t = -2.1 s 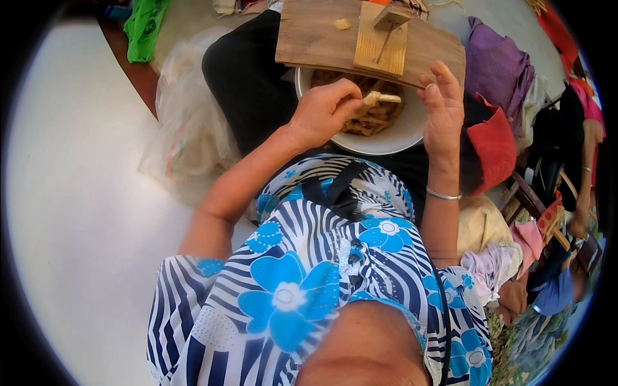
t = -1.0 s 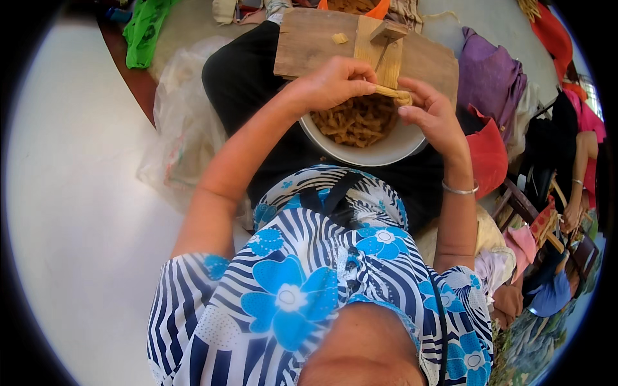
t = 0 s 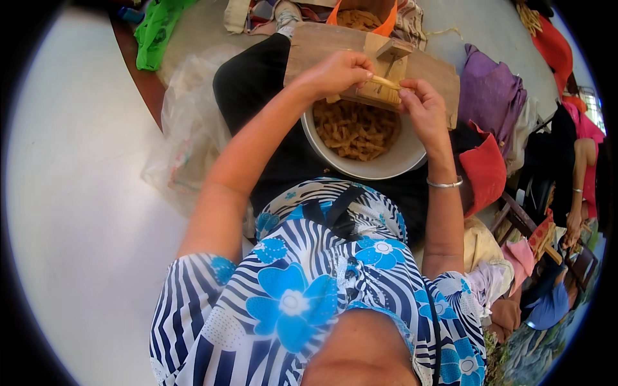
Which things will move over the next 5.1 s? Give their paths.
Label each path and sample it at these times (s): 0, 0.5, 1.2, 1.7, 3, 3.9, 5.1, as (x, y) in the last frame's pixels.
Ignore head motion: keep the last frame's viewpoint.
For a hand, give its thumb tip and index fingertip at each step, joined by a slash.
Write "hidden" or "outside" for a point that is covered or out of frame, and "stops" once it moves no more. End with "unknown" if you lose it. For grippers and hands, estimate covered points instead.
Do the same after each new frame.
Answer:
long yellow tofu skin strip: (384, 83) (361, 83) (434, 136) (401, 110) (384, 127) (385, 91) (349, 150)
left hand: (371, 76)/(372, 79) (358, 78)/(354, 79) (404, 117)/(408, 126) (390, 125)/(387, 128) (366, 129)/(367, 126) (371, 88)/(373, 90) (220, 260)/(302, 177)
right hand: (402, 91)/(399, 87) (406, 100)/(408, 97) (411, 132)/(391, 126) (400, 109)/(401, 101) (408, 111)/(403, 100) (404, 95)/(400, 97) (462, 366)/(455, 340)

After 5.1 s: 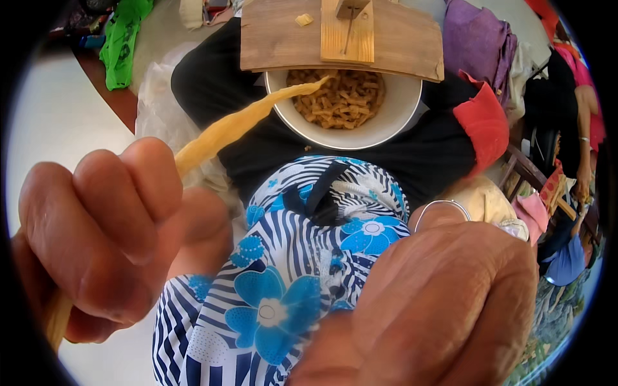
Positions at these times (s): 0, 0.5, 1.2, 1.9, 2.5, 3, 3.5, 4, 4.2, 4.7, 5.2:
long yellow tofu skin strip: (220, 133) (343, 116) (390, 82) (373, 101) (369, 91) (368, 82) (355, 41) (316, 27) (340, 39) (356, 88) (349, 95)
left hand: (105, 293)/(63, 225) (328, 131)/(327, 129) (378, 98)/(389, 103) (365, 106)/(372, 92) (351, 104)/(349, 106) (356, 82)/(354, 79) (337, 40)/(340, 40) (320, 37)/(321, 30) (344, 51)/(350, 45) (358, 101)/(360, 94) (341, 109)/(350, 106)
right hand: outside (359, 127)/(367, 90) (378, 76)/(366, 62) (370, 94)/(356, 97) (385, 82)/(382, 74) (375, 79)/(367, 78) (378, 41)/(374, 43) (379, 61)/(373, 49) (372, 84)/(364, 75) (374, 100)/(378, 102) (379, 99)/(380, 77)

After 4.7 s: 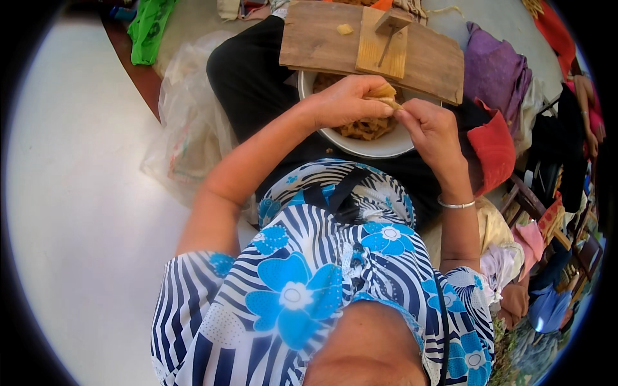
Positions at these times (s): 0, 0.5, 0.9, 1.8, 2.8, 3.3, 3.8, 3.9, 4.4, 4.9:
long yellow tofu skin strip: (388, 99) (378, 106) (400, 127) (410, 96) (401, 102) (399, 100) (391, 99) (388, 103) (392, 91) (384, 56)
left hand: (388, 112)/(390, 106) (369, 117)/(377, 116) (391, 123)/(382, 133) (404, 115)/(401, 121) (402, 105)/(406, 97) (389, 110)/(388, 117) (376, 99)/(381, 92) (368, 105)/(371, 101) (378, 87)/(377, 93) (371, 45)/(369, 46)
right hand: (403, 113)/(405, 116) (406, 113)/(410, 93) (411, 104)/(418, 114) (410, 97)/(408, 77) (401, 105)/(398, 100) (415, 83)/(409, 81) (408, 105)/(407, 108) (412, 111)/(412, 111) (407, 95)/(398, 88) (403, 62)/(401, 60)

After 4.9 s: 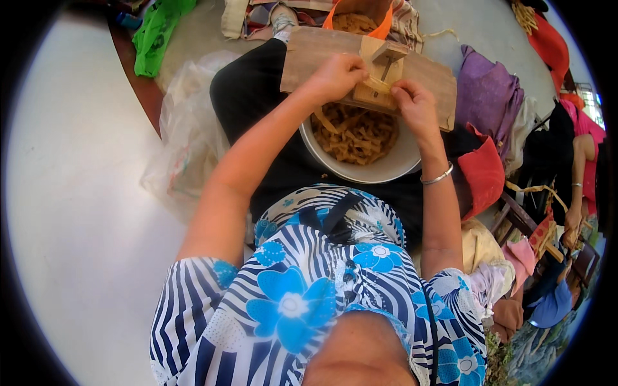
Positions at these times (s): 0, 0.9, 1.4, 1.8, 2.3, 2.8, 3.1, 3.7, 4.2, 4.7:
long yellow tofu skin strip: (378, 84) (381, 160) (401, 113) (392, 134) (393, 122) (389, 125) (387, 97) (358, 74) (366, 136) (398, 110)
left hand: (366, 74)/(364, 74) (388, 117)/(384, 130) (393, 131)/(398, 126) (387, 142)/(394, 122) (385, 127)/(383, 126) (379, 123)/(379, 119) (369, 94)/(373, 93) (348, 69)/(345, 67) (373, 101)/(366, 107) (392, 126)/(397, 126)
right hand: (396, 89)/(394, 88) (370, 171)/(355, 174) (401, 115)/(399, 102) (392, 131)/(378, 124) (400, 122)/(399, 118) (399, 119)/(392, 115) (410, 98)/(406, 98) (400, 93)/(401, 90) (368, 138)/(362, 142) (397, 111)/(397, 94)

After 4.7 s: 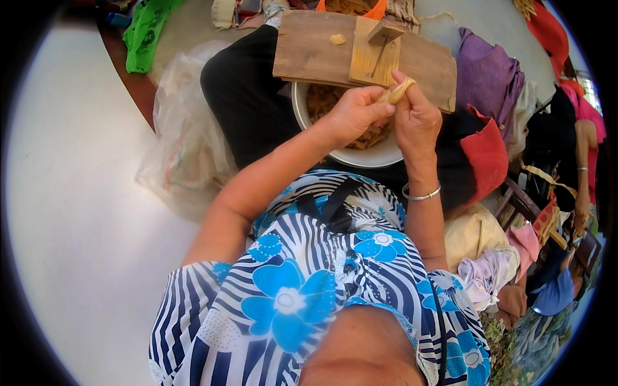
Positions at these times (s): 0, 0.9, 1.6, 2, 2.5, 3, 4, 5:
long yellow tofu skin strip: (398, 92) (393, 95) (386, 103) (382, 65) (365, 68) (377, 133) (392, 115) (375, 109)
left hand: (392, 108)/(397, 108) (387, 96)/(382, 96) (374, 102)/(375, 97) (366, 64)/(369, 62) (355, 65)/(351, 65) (391, 99)/(380, 105) (375, 116)/(383, 109) (357, 119)/(355, 116)
right hand: (397, 92)/(396, 75) (394, 104)/(390, 98) (393, 96)/(384, 96) (404, 67)/(400, 64) (397, 76)/(399, 71) (381, 135)/(380, 143) (386, 106)/(373, 109) (407, 99)/(406, 85)

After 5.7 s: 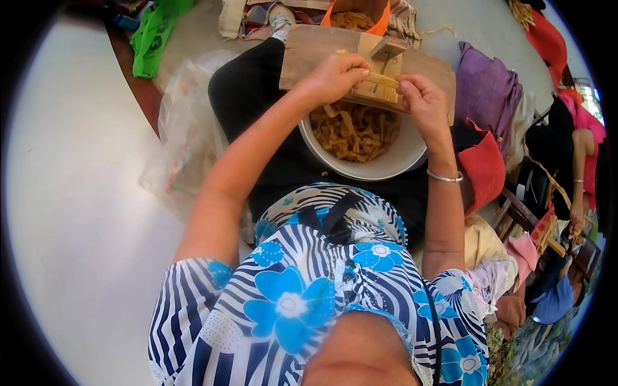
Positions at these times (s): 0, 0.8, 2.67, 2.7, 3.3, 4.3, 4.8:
long yellow tofu skin strip: (381, 79) (381, 127) (397, 114) (397, 114) (390, 126) (387, 87) (380, 85)
left hand: (367, 74)/(369, 78) (375, 110)/(369, 111) (396, 121)/(395, 109) (399, 120)/(399, 108) (383, 124)/(383, 138) (365, 84)/(369, 85) (361, 72)/(357, 70)
right hand: (402, 83)/(397, 81) (394, 114)/(400, 122) (396, 121)/(388, 114) (396, 121)/(388, 113) (398, 129)/(394, 122) (418, 100)/(418, 109) (404, 99)/(408, 104)

